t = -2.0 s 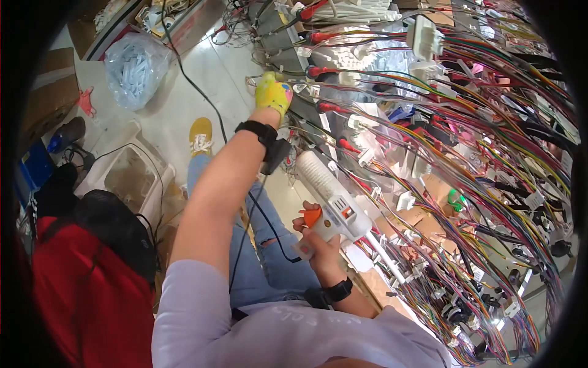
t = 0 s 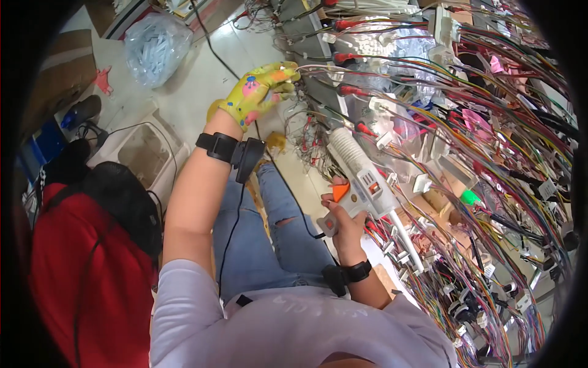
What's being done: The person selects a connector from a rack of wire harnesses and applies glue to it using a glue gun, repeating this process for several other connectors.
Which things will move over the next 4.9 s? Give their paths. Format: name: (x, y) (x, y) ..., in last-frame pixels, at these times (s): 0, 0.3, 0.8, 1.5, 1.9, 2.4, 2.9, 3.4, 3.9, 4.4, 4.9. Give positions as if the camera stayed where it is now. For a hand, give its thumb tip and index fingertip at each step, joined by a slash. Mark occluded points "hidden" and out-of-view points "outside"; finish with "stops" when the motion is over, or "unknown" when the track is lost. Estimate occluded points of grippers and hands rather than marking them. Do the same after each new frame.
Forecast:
white hot glue gun: (360, 177) (364, 175) (355, 167) (362, 168) (362, 170) (356, 172) (356, 160) (363, 149) (365, 142) (368, 139) (361, 136)
white connector with thin wires: (288, 73) (288, 82) (307, 96) (306, 97) (311, 102) (307, 99) (304, 97) (267, 89) (257, 82) (258, 80) (261, 74)
left hand: (286, 75)/(292, 69) (275, 82)/(288, 74) (299, 119)/(308, 94) (296, 97)/(303, 90) (311, 109)/(312, 98) (304, 102)/(311, 95) (304, 109)/(302, 92) (280, 87)/(270, 78) (268, 76)/(262, 68) (266, 75)/(260, 68) (271, 69)/(261, 60)
right hand: (334, 205)/(339, 183) (335, 205)/(345, 181) (315, 198)/(328, 167) (326, 196)/(334, 168) (313, 208)/(324, 173) (317, 210)/(325, 172) (316, 194)/(328, 168) (321, 187)/(328, 176) (322, 184)/(330, 163) (325, 184)/(339, 150) (320, 183)/(333, 151)

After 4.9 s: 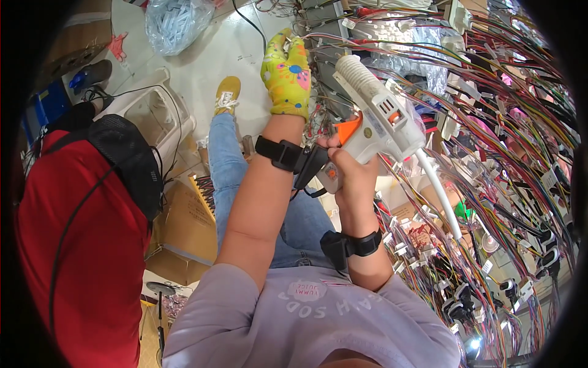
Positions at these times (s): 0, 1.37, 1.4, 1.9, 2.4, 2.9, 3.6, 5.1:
white hot glue gun: (378, 112) (380, 111) (379, 111) (387, 126) (381, 131) (375, 134) (380, 134) (362, 146)
white connector with thin wires: (287, 44) (274, 42) (273, 42) (274, 41) (288, 45) (292, 41) (307, 35) (329, 79)
left hand: (298, 40)/(289, 32) (285, 37)/(278, 30) (283, 38)/(277, 30) (282, 37)/(276, 31) (290, 60)/(285, 42) (287, 65)/(284, 46) (306, 44)/(299, 30) (330, 87)/(327, 71)
right hand: (333, 152)/(348, 124) (336, 149)/(347, 120) (336, 149)/(347, 120) (344, 156)/(351, 142) (344, 156)/(346, 153) (339, 157)/(349, 144) (343, 157)/(352, 145) (333, 169)/(347, 145)

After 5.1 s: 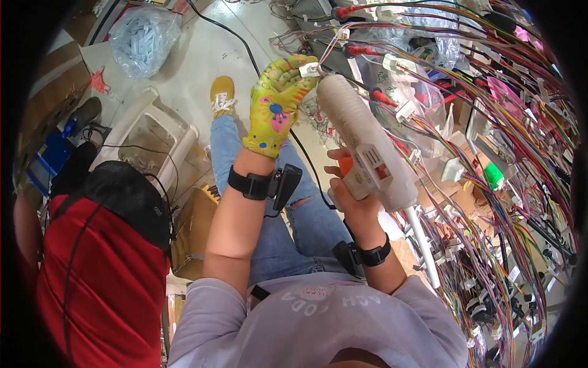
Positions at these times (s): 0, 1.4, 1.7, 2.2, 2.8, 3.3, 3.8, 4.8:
white connector with thin wires: (310, 70) (309, 64) (304, 65) (305, 65) (306, 63) (294, 78) stops
left hand: (312, 80)/(305, 60) (312, 73)/(305, 53) (309, 73)/(301, 53) (307, 73)/(301, 53) (304, 71)/(301, 53) (284, 77)/(293, 71) (285, 71)/(301, 69) (286, 71)/(303, 71)

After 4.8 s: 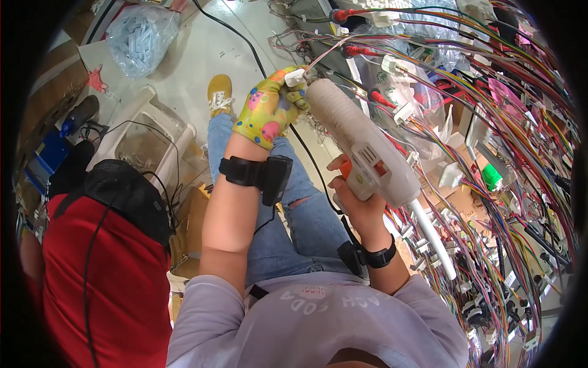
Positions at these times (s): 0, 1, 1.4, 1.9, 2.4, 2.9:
white hot glue gun: (362, 145) (358, 148) (359, 147) (377, 156) (384, 172) (379, 172)
white connector with thin wires: (295, 78) (295, 78) (294, 78) (313, 22) stops
left hand: (284, 71)/(301, 70) (284, 70)/(298, 70) (282, 71)/(296, 68) (294, 52)/(294, 33) (308, 43)/(298, 25) (392, 84)/(380, 50)
right hand: (336, 184)/(346, 154) (335, 187)/(343, 159) (335, 189)/(344, 158) (345, 193)/(356, 157) (352, 206)/(368, 173) (351, 204)/(357, 186)

